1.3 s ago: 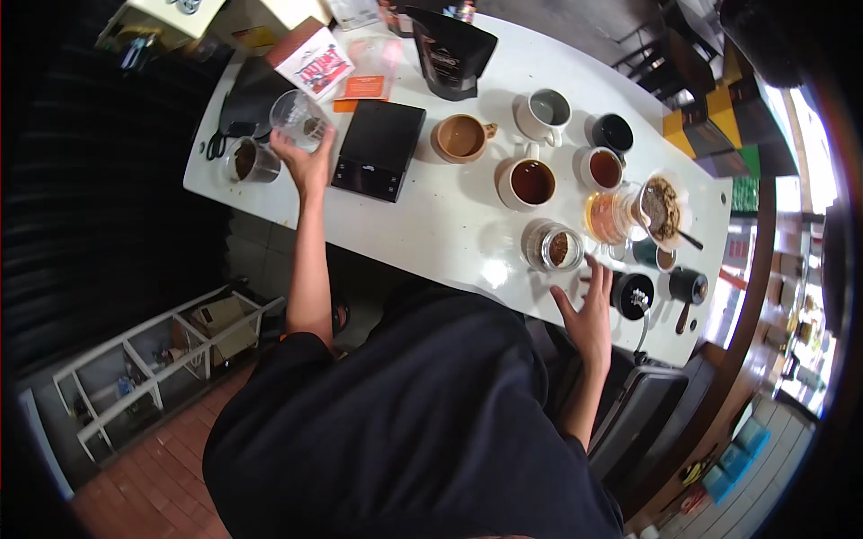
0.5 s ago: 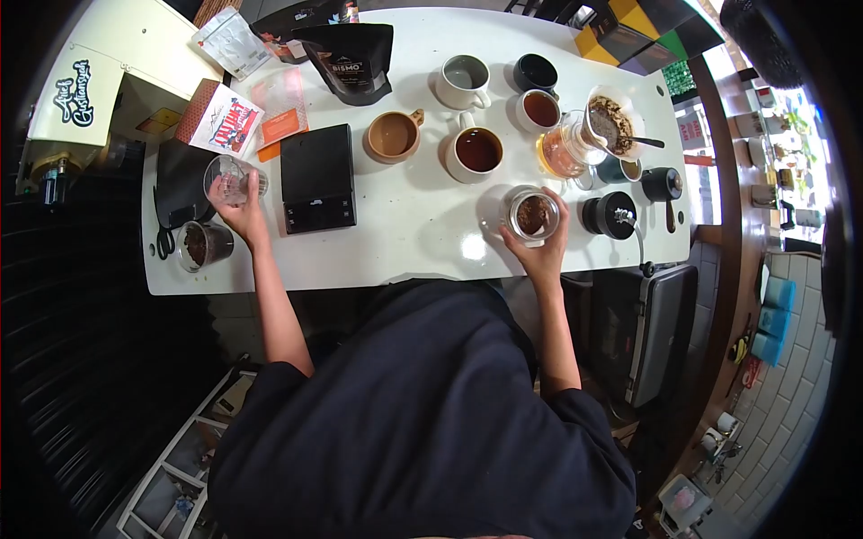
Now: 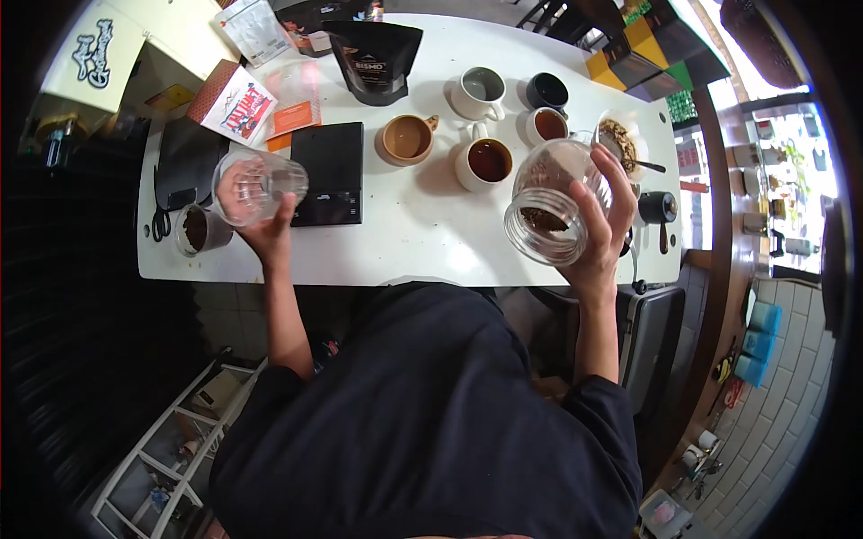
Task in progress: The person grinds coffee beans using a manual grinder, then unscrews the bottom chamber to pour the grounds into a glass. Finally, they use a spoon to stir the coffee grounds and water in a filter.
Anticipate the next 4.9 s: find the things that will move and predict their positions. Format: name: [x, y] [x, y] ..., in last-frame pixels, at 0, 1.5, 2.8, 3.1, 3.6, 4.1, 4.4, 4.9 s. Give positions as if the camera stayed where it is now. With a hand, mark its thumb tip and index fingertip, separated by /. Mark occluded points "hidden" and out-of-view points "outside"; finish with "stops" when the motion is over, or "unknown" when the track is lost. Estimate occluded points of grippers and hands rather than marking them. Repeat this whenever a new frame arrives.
clear ribbed drinking glass: [259, 186] [419, 213] [417, 223] [434, 226] [412, 219] [410, 220] [418, 204] [480, 219]
clear glass grinder jar: [557, 202] [473, 144] [475, 156] [491, 115] [449, 171] [471, 169] [577, 151] [624, 83]
left hand: [292, 192]/[240, 164] [477, 262]/[415, 140] [473, 295]/[425, 151] [474, 310]/[436, 150] [462, 296]/[421, 143] [467, 304]/[428, 138] [491, 300]/[448, 122] [513, 311]/[482, 122]
right hand: [528, 212]/[570, 173] [494, 102]/[406, 222] [439, 191]/[405, 317] [442, 54]/[415, 303] [391, 114]/[377, 368] [410, 118]/[397, 382] [481, 69]/[475, 382] outside/[444, 401]

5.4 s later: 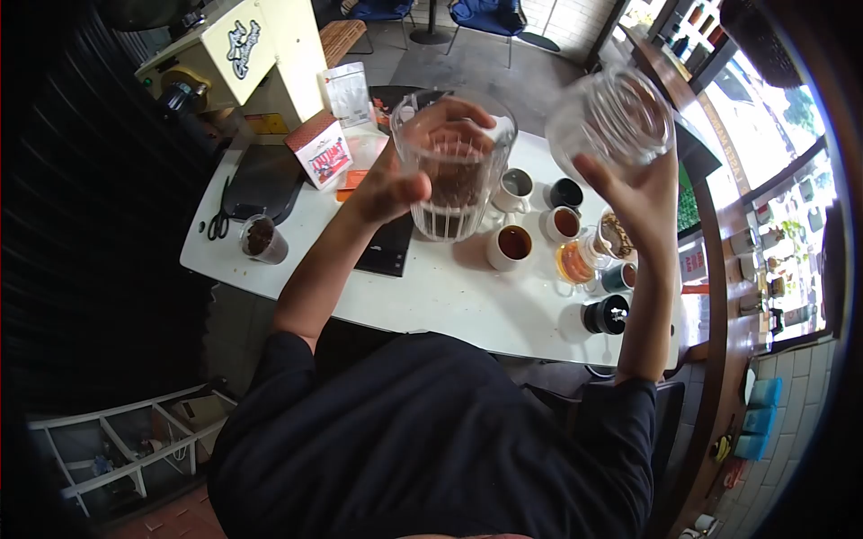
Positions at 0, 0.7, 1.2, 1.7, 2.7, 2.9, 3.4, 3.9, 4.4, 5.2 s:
clear ribbed drinking glass: [452, 164] [406, 132] [381, 191] [317, 192] [320, 196] stops
clear glass grinder jar: [610, 125] [494, 293] [482, 292] [483, 292] [488, 290] [488, 289] [495, 292] stops
black grinder top with crank handle: [607, 315] [607, 315] [607, 315] [607, 315] [607, 315] [607, 315] [607, 315] [607, 315] [608, 315] [589, 283]
left hand: [421, 192]/[484, 120] [434, 177]/[409, 100] [413, 230]/[369, 147] [343, 200]/[310, 175] unknown
right hand: [571, 162]/[622, 92] [472, 314]/[502, 275] [467, 309]/[497, 272] [467, 309]/[500, 273] [470, 307]/[504, 271] [472, 309]/[509, 267] [484, 317]/[515, 271] [607, 319]/[634, 290] [603, 329]/[630, 293] [590, 309]/[613, 248]

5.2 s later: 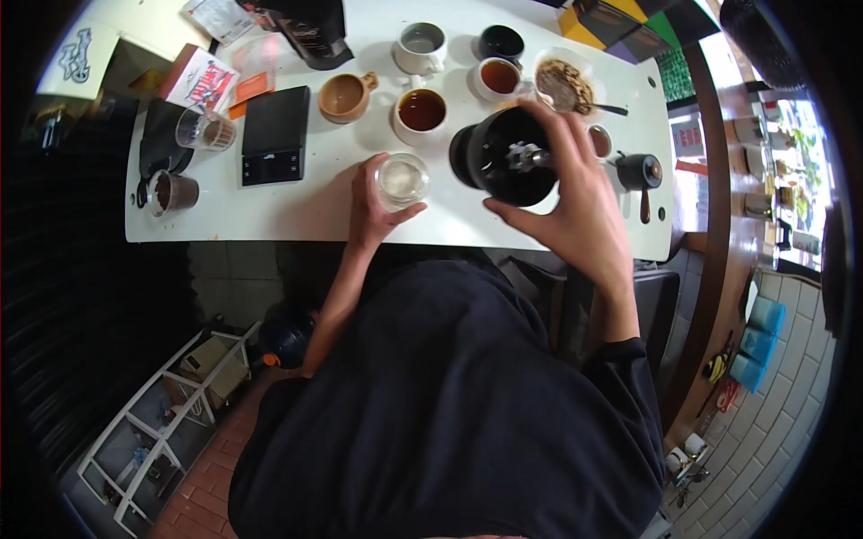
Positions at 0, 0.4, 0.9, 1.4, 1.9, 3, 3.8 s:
clear glass grinder jar: [401, 181] [385, 186] [383, 189] [382, 189] [384, 192] [387, 205] [397, 207]
black grinder top with crank handle: [510, 156] [408, 172] [401, 175] [392, 178] [387, 179] [377, 177] [386, 174]
right hand: [500, 200]/[528, 102] [398, 214]/[388, 129] [386, 215]/[375, 136] [375, 211]/[341, 144] [371, 217]/[340, 146] [404, 210]/[366, 166] [447, 179]/[361, 187]

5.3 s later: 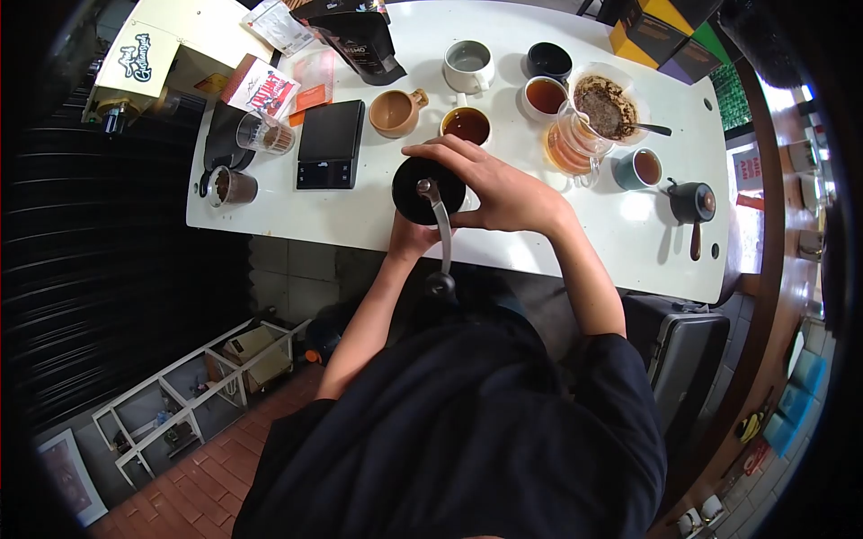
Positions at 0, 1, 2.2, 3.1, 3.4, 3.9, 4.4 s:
clear glass grinder jar: hidden [455, 221] [466, 206] [471, 208] [471, 211] hidden hidden
left hand: [460, 223]/[437, 181] [463, 222]/[448, 189] [467, 222]/[452, 189] [457, 229]/[445, 195] [456, 241]/[443, 198] [460, 231]/[447, 196] [460, 240]/[444, 199]
right hand: [454, 217]/[407, 152] [438, 228]/[447, 146] [443, 237]/[464, 159] [456, 226]/[445, 173] [458, 234]/[433, 183] [442, 234]/[437, 183] [445, 238]/[430, 174]

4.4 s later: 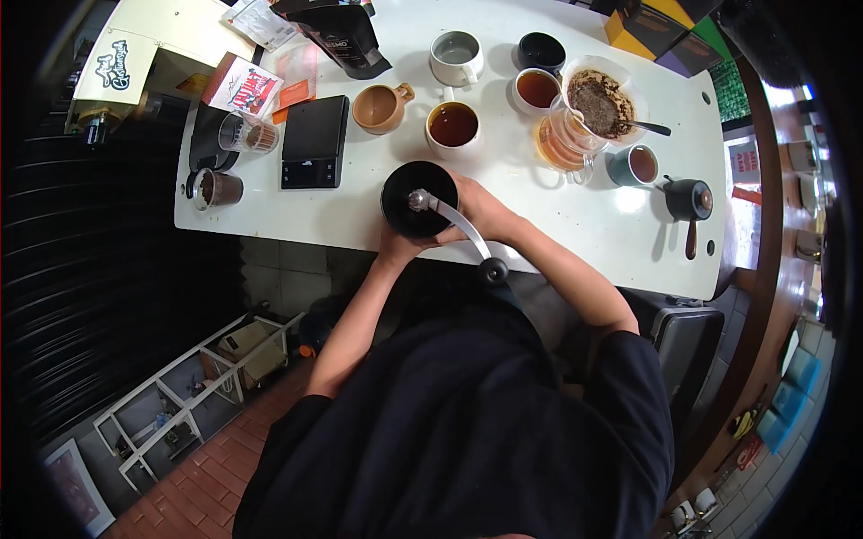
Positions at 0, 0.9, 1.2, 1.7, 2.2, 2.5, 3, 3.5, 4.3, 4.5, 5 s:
clear glass grinder jar: hidden [414, 275] [455, 335] hidden hidden hidden [395, 320] [371, 288] [388, 349] [384, 338] [402, 326]
black grinder top with crank handle: [419, 199] [423, 222] [447, 258] [453, 315] [461, 398] [448, 365] [462, 347] [436, 324] [434, 406] [443, 393] [468, 409]
left hand: [448, 238]/[431, 197] [432, 288]/[427, 224] [430, 359]/[466, 291] [443, 397]/[460, 293] [467, 398]/[474, 316] [463, 411]/[458, 293] [338, 323]/[423, 285] [340, 283]/[383, 258] [350, 332]/[407, 290] [348, 310]/[407, 275] [378, 291]/[425, 259]
right hand: [432, 241]/[415, 175] [430, 276]/[425, 196] [451, 330]/[418, 218] [469, 395]/[451, 290] [475, 477]/[499, 394] [441, 451]/[481, 351] [421, 424]/[505, 348] [452, 429]/[509, 408] [430, 437]/[406, 439] [437, 438]/[420, 423] [458, 447]/[444, 419]

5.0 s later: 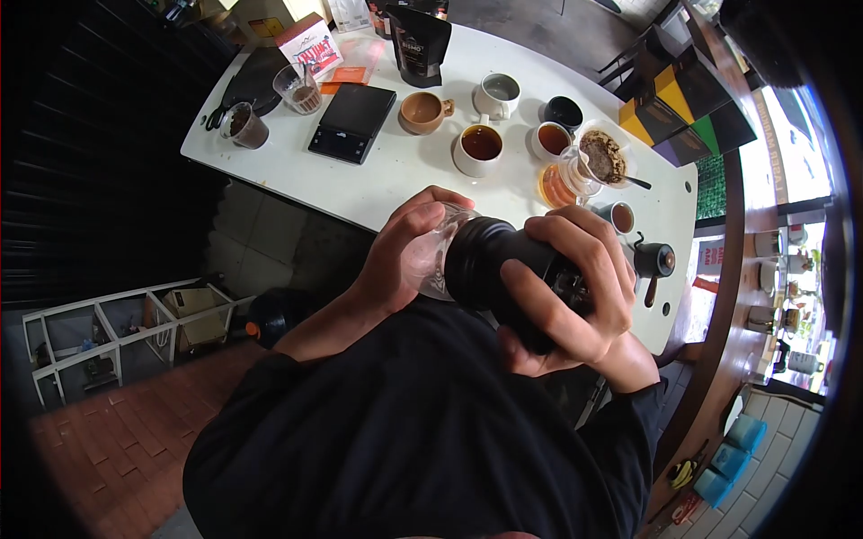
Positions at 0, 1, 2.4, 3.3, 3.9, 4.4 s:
clear glass grinder jar: [434, 251] [610, 75] [659, 188] [651, 188] [645, 184] [645, 184]
black grinder top with crank handle: [519, 279] [704, 30] [692, 179] [682, 179] [683, 167] [683, 167]
left hand: [435, 207]/[468, 204] [523, 91]/[564, 123] [543, 250]/[546, 253] [545, 223]/[545, 223] [578, 193]/[569, 149] [578, 194]/[580, 145]
right hand: [504, 318]/[508, 273] [691, 45]/[692, 21] [679, 168]/[682, 151] [668, 171]/[672, 156] [667, 166]/[676, 152] [648, 181]/[650, 204]

